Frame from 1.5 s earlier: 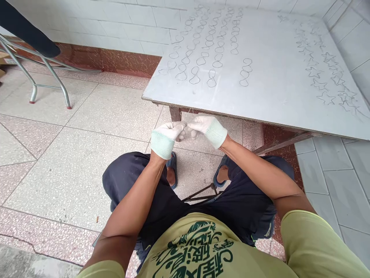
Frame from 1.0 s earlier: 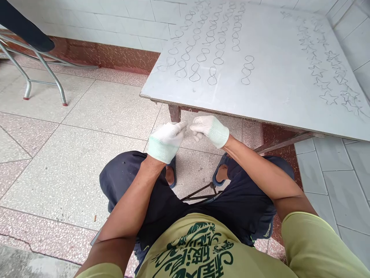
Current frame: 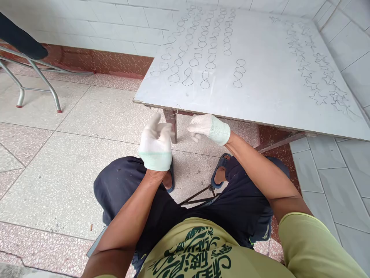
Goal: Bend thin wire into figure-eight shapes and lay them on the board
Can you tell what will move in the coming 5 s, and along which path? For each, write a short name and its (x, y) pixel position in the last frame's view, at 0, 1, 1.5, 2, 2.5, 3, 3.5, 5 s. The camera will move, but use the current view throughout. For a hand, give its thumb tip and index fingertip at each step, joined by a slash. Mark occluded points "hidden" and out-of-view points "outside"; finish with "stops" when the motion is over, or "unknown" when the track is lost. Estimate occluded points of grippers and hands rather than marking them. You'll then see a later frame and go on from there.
thin wire star shape: (180, 120) (182, 135) (184, 133) (185, 132) (184, 130) (184, 130) (184, 133) (194, 116)
left hand: (165, 125)/(160, 114) (173, 123)/(178, 127) (176, 126)/(180, 131) (184, 128)/(184, 133) (179, 129)/(183, 134) (178, 129)/(182, 134) (184, 131)/(184, 138) (197, 119)/(190, 124)
right hand: (184, 129)/(196, 139) (181, 140)/(192, 143) (186, 136)/(196, 140) (182, 129)/(192, 139) (183, 131)/(187, 139) (184, 131)/(188, 139) (182, 131)/(187, 135) (194, 115)/(195, 121)

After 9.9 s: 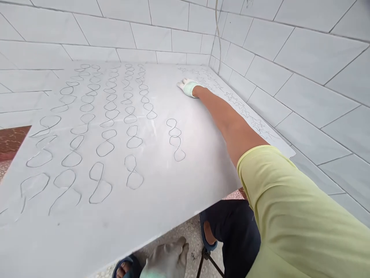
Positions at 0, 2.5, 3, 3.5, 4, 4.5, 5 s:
thin figure-eight wire: (177, 148) (129, 176) (86, 254) (100, 275) outside (133, 270) outside

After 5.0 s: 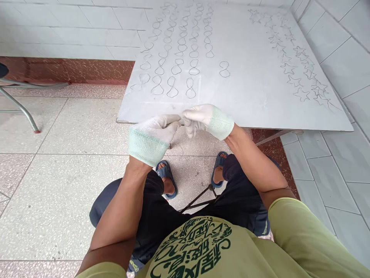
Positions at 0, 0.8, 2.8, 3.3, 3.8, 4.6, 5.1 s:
thin figure-eight wire: (181, 121) (178, 118) (183, 129) (181, 126) stops
right hand: (175, 113)/(187, 126) (181, 111)/(180, 122) (187, 130)/(182, 126) (178, 124)/(180, 131) (182, 118)/(182, 124) (176, 119)/(178, 123) (181, 119)/(182, 124)

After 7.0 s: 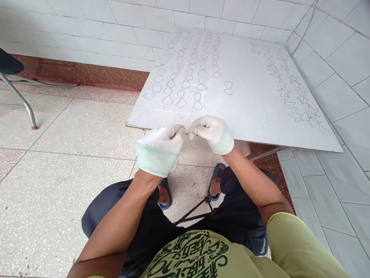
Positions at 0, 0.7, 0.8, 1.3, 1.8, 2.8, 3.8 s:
left hand: (181, 131)/(187, 142) (183, 133)/(185, 147) (182, 133)/(185, 148) (182, 132)/(185, 121) (185, 131)/(189, 126) (178, 131)/(181, 130) (180, 127)/(184, 132)

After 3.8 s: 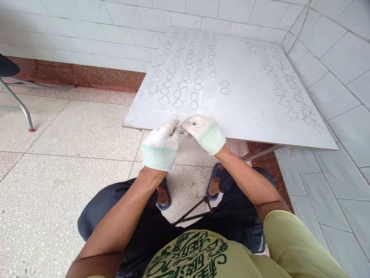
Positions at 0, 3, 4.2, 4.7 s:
thin figure-eight wire: (181, 127) (177, 137) (180, 136) (176, 132)
left hand: (177, 127)/(181, 131) (170, 141)/(175, 150) (174, 139)/(177, 143) (169, 136)/(174, 137)
right hand: (180, 125)/(182, 133) (181, 132)/(183, 140) (181, 132)/(181, 140) (179, 130)/(173, 131)

